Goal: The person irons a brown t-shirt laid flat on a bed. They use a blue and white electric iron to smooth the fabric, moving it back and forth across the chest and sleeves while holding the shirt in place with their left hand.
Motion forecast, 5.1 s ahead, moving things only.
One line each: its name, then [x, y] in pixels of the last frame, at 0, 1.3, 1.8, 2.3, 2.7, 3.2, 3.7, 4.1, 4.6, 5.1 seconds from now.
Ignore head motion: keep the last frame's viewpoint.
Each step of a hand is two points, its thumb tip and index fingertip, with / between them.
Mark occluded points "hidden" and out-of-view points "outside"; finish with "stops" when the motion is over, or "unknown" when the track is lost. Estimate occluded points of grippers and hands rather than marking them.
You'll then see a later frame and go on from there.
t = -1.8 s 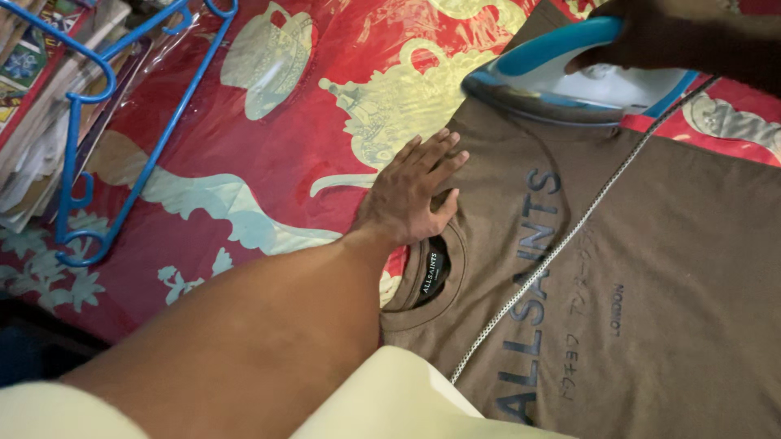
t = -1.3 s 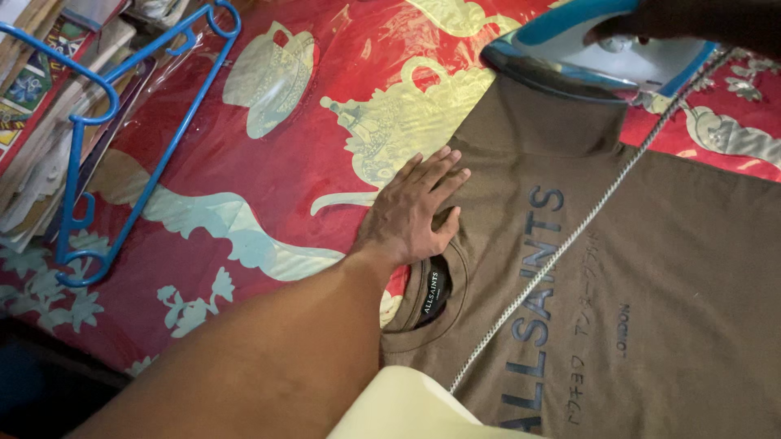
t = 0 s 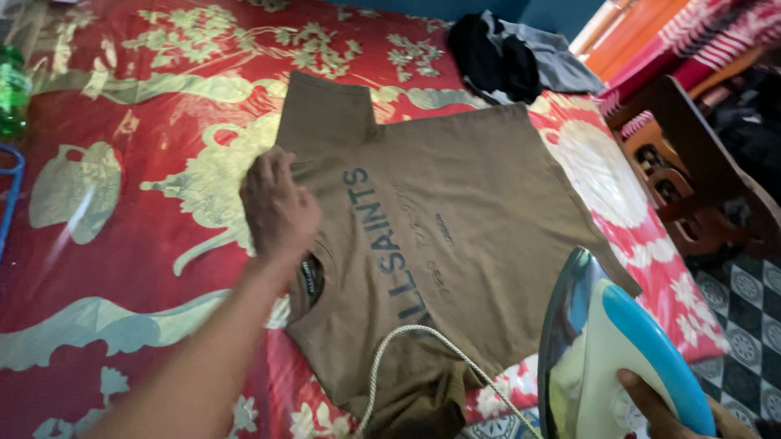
blue and white electric iron: [610, 360] [687, 413] [628, 395] [560, 361] [493, 360] [457, 344] [421, 302] [396, 281] [390, 310] [398, 332]
brown printed t-shirt: [445, 238] [445, 238] [455, 238] [469, 251] [510, 267] [462, 243] [439, 208] stops
left hand: [302, 198]/[293, 166] outside [405, 438]/[374, 436] outside [325, 410]/[332, 420] [291, 325]/[275, 322] [324, 328]/[291, 230] [316, 332]/[271, 227] [303, 341]/[268, 230] [289, 345]/[271, 231]
right hand: [635, 348]/[652, 372] [689, 387]/[697, 404] [626, 373]/[647, 387] [537, 355]/[544, 336] [468, 364]/[468, 333] [452, 353]/[456, 324] [404, 270]/[435, 290] [375, 252]/[402, 273] [373, 303]/[399, 308] [397, 344]/[399, 326]

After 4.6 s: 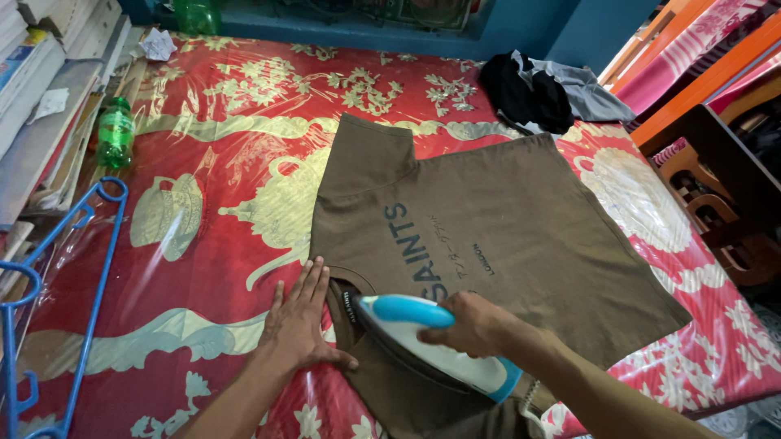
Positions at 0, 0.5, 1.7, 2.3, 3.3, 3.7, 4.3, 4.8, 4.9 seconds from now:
blue and white electric iron: [437, 344] [445, 365] [448, 344] [397, 305] [392, 253] [426, 256] [492, 309] [566, 335] [562, 334]
left hand: [353, 372]/[321, 266] [340, 376]/[324, 267] [336, 371]/[319, 265] [336, 369]/[314, 265] [334, 368]/[310, 266] [337, 367]/[309, 264] [341, 364]/[316, 262] stops
right hand: [421, 337]/[446, 341] [446, 378]/[446, 359] [427, 336]/[456, 341] [375, 276]/[412, 297] [372, 206]/[395, 237] [416, 207]/[428, 238] [483, 262]/[501, 299] [559, 283]/[579, 320] [553, 278]/[572, 317]

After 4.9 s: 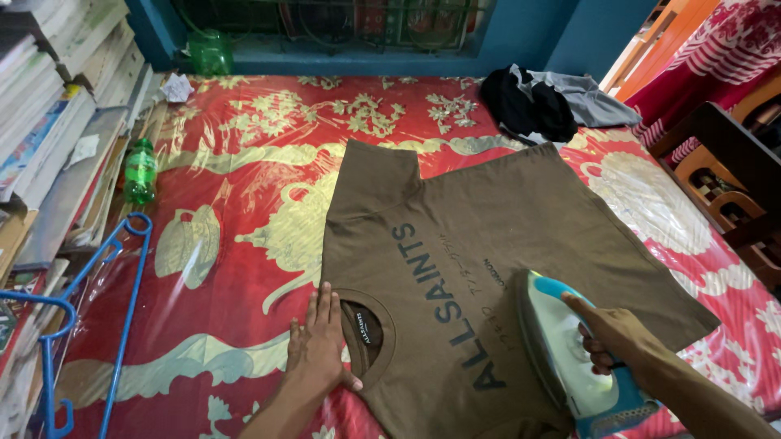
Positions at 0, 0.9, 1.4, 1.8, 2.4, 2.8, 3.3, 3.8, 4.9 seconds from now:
blue and white electric iron: [580, 354] [608, 323] [705, 338] [746, 335] [700, 304] [741, 317] [736, 311] [681, 277] [606, 287]
left hand: [358, 392]/[329, 290] [354, 392]/[334, 292] [354, 398]/[348, 300] [455, 380]/[418, 315] [496, 438]/[450, 347] [504, 429]/[449, 346] [516, 438]/[450, 349] outside/[449, 350] outside/[452, 353]
right hand: [566, 296]/[589, 335] [597, 274]/[619, 307] [691, 288]/[714, 322] [735, 296]/[757, 324] [691, 264]/[701, 295] [729, 280]/[741, 312] [724, 276]/[740, 310] [672, 237]/[684, 266] [586, 272]/[571, 258]

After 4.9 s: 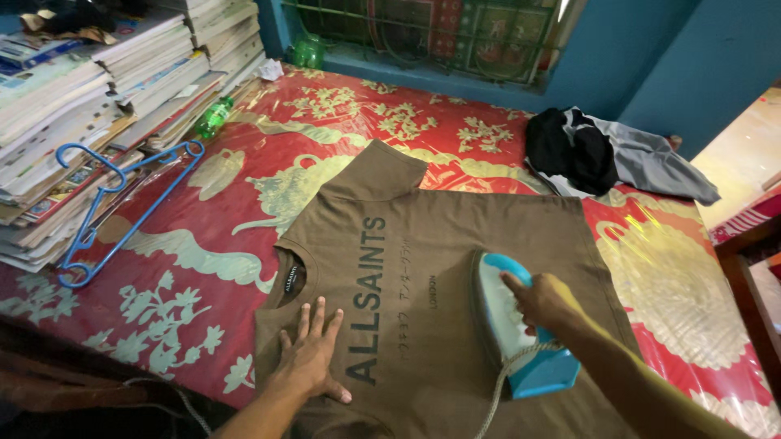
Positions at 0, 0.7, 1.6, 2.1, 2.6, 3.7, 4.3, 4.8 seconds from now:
blue and white electric iron: [521, 323] [620, 351] outside outside [601, 426] [532, 394] outside outside
brown printed t-shirt: [437, 295] [437, 295] [437, 295] [442, 312] stops
left hand: [345, 405]/[338, 310] [344, 398]/[339, 310] [354, 400]/[356, 313] outside outside outside outside outside
right hand: [508, 301]/[496, 282] [616, 296]/[625, 333] outside outside [578, 400]/[616, 421] [526, 391]/[542, 381] outside outside

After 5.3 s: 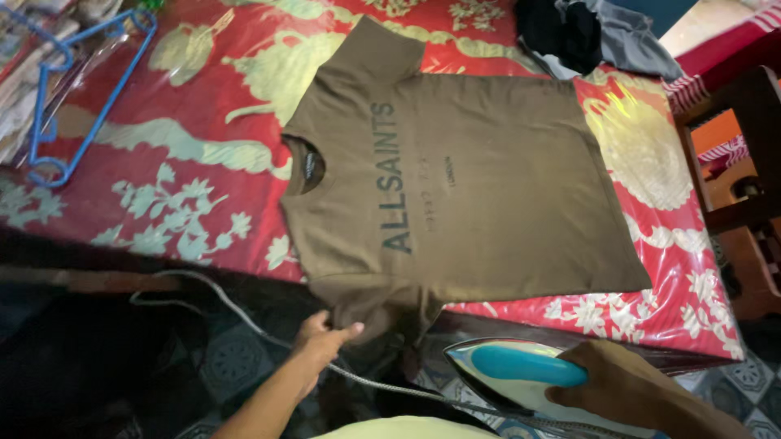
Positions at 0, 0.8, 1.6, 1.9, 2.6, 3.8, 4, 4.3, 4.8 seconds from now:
blue and white electric iron: [543, 384] [396, 272] [385, 303] [371, 239] [362, 244] [396, 319] [401, 336] [417, 332] [455, 262]
brown printed t-shirt: [451, 183] [425, 186] [453, 173] [459, 168] stops
left hand: [360, 328]/[334, 321] [272, 238]/[272, 235] [263, 217]/[277, 186] [255, 204]/[269, 182] [263, 195]/[270, 183] [264, 210]/[277, 187] [270, 211]/[278, 188] [272, 209]/[275, 193] [278, 211]/[277, 200]
right hand: [549, 401]/[559, 380] [390, 264]/[403, 251] [390, 296]/[388, 274] [367, 237]/[376, 223] [361, 238]/[375, 232] [409, 339]/[409, 323] [408, 349]/[414, 336] [417, 340]/[433, 327] [444, 247]/[468, 262]

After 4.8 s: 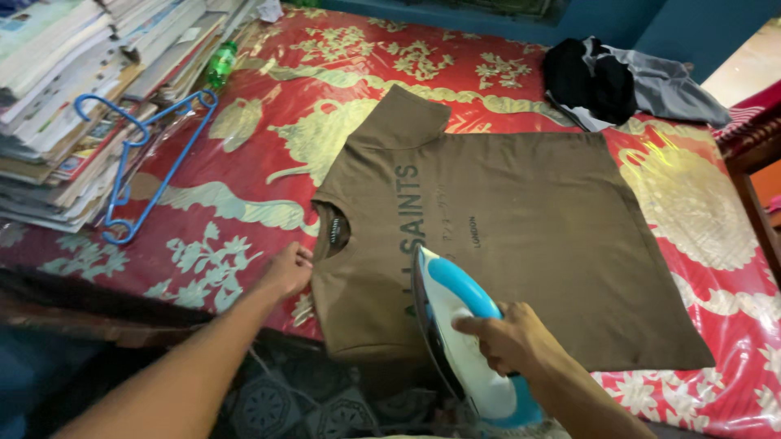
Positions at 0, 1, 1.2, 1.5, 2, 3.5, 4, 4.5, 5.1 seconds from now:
blue and white electric iron: [470, 339] [407, 264] [387, 243] [365, 216] [350, 195] [377, 185] [390, 179] [385, 171] [418, 170]
left hand: [306, 268]/[306, 257] [313, 261]/[310, 187] [312, 261]/[306, 183] [312, 260]/[302, 181] [312, 261]/[304, 185] [317, 217]/[312, 186] [346, 178]/[360, 122] [340, 179]/[352, 120] [342, 179]/[353, 121]
right hand: [458, 321]/[483, 340] [406, 241]/[421, 262] [386, 219]/[403, 237] [363, 192]/[378, 207] [334, 157]/[358, 183] [380, 141]/[383, 166] [390, 138]/[394, 165] [384, 136]/[389, 162] [422, 131]/[424, 158]

